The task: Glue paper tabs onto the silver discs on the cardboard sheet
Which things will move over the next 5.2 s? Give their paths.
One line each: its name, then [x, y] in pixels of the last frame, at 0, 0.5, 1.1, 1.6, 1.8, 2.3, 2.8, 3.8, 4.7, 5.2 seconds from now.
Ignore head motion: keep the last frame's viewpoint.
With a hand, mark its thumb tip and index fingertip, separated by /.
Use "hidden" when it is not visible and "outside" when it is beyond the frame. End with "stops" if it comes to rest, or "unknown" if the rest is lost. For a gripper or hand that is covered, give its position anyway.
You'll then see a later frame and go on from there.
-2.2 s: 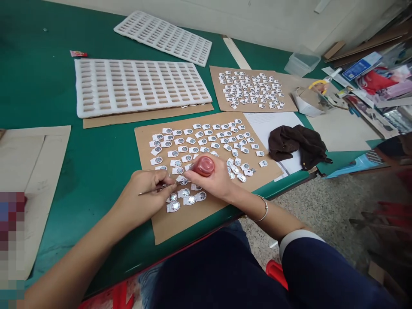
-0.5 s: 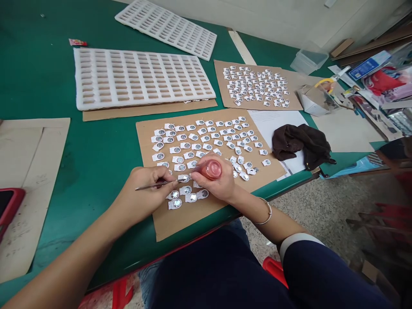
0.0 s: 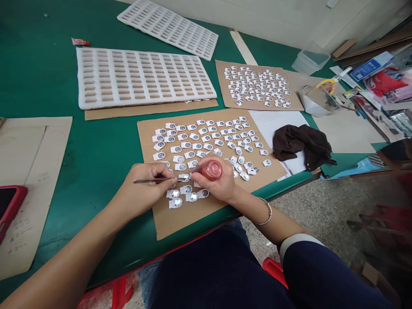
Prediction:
red glue squeeze bottle: [211, 171] [211, 170] [209, 172] [208, 172] [208, 171] [241, 142] [228, 150] [198, 169] stops
metal tweezers: [155, 180] [155, 179] [154, 178] [154, 178] [154, 178] [142, 214] [163, 219] [202, 243] stops
left hand: [179, 179]/[173, 185] [179, 179]/[173, 184] [180, 179]/[173, 182] [178, 179]/[172, 183] [180, 179]/[172, 183] [171, 197]/[170, 193] [182, 205]/[183, 202] [193, 215]/[198, 221] stops
right hand: [190, 177]/[199, 168] [191, 177]/[199, 168] [189, 177]/[197, 171] [187, 178]/[195, 170] [188, 178]/[196, 170] [248, 128]/[235, 131] [224, 143]/[221, 137] [176, 184]/[189, 172] [174, 187]/[187, 173] [173, 185]/[186, 172]

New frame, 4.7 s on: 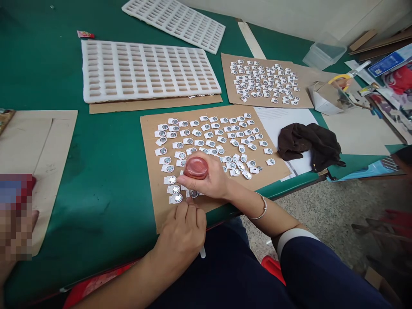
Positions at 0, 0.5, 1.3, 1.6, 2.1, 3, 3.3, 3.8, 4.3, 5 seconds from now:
red glue squeeze bottle: [196, 167] [195, 167] [196, 167] [197, 165] [198, 165] [200, 168] [203, 171] [218, 178] [226, 174] [229, 174]
metal tweezers: [200, 240] [200, 241] [199, 240] [199, 240] [197, 240] [191, 236] [174, 204] [159, 190] [150, 188] [152, 191]
left hand: [193, 212]/[197, 216] [193, 211]/[197, 216] [193, 210]/[197, 216] [193, 211]/[197, 216] [192, 211]/[197, 212] [189, 210]/[193, 221] [185, 198]/[183, 206] [181, 191]/[176, 196] [176, 186]/[172, 187] [177, 188]/[173, 190]
right hand: [173, 183]/[187, 170] [172, 181]/[186, 168] [173, 180]/[186, 167] [175, 175]/[187, 165] [177, 175]/[189, 164] [179, 179]/[191, 167] [185, 185]/[195, 169] [202, 181]/[211, 174] [216, 174]/[220, 166] [223, 172]/[225, 165]

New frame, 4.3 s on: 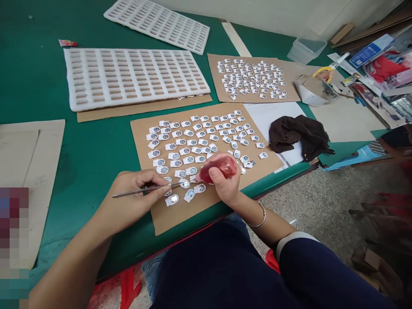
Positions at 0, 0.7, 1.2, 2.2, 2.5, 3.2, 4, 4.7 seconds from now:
red glue squeeze bottle: [218, 170] [221, 169] [216, 172] [214, 173] [214, 174] [213, 175] [212, 176] [210, 176]
metal tweezers: [144, 191] [146, 194] [154, 197] [154, 195] stops
left hand: [170, 187]/[167, 188] [171, 189]/[168, 191] [177, 192]/[176, 191] [178, 191]/[175, 192] stops
right hand: [208, 170]/[212, 163] [214, 168]/[217, 162] [201, 175]/[209, 167] [196, 178]/[204, 169] [195, 179]/[204, 170] [196, 180]/[204, 171] [195, 181]/[202, 173] [192, 182]/[200, 174]

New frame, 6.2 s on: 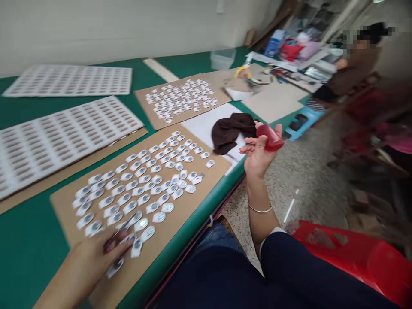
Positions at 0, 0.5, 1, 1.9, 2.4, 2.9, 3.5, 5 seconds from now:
red glue squeeze bottle: [268, 137] [287, 133] [276, 133] hidden hidden hidden [264, 139] [209, 153]
metal tweezers: [121, 231] [173, 173] [217, 123] [257, 129] [258, 131] [247, 131] [124, 159] [129, 275]
right hand: [271, 135]/[284, 127] [278, 131]/[297, 124] [266, 133]/[278, 125] unknown

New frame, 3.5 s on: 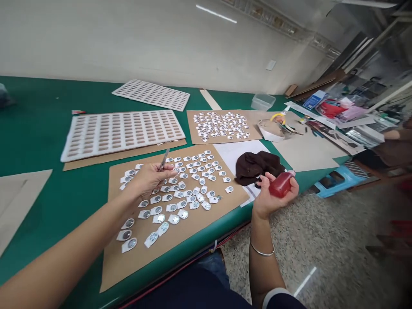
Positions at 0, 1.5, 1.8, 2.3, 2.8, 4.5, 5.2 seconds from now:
red glue squeeze bottle: [281, 184] [229, 181] [224, 184] [240, 182] [280, 177] [153, 211] [145, 217]
metal tweezers: [163, 164] [126, 270] [115, 262] [118, 273] [123, 286] [145, 291] [153, 293]
left hand: [179, 173]/[172, 170] [130, 278]/[128, 265] [120, 268]/[117, 258] unknown
right hand: [264, 177]/[290, 179] [215, 185]/[234, 176] [210, 187]/[230, 177] [241, 187]/[247, 168] [282, 172]/[282, 172] [130, 225]/[146, 214] [121, 235]/[139, 222]

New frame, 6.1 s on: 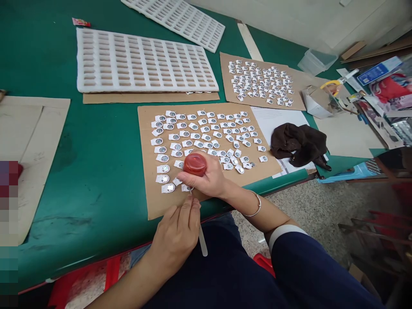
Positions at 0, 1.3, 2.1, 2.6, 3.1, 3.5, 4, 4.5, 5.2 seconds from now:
red glue squeeze bottle: [195, 165] [198, 165] [217, 182] [222, 185] stops
metal tweezers: [201, 233] [193, 232] [172, 193] [162, 184] stops
left hand: [192, 208]/[199, 202] [195, 209]/[198, 201] [185, 193]/[185, 193] [186, 186]/[182, 188] stops
right hand: [174, 177]/[186, 169] [178, 176]/[189, 165] [200, 187]/[209, 174] [205, 188]/[214, 178] [202, 189]/[212, 178] [204, 190]/[212, 180] stops

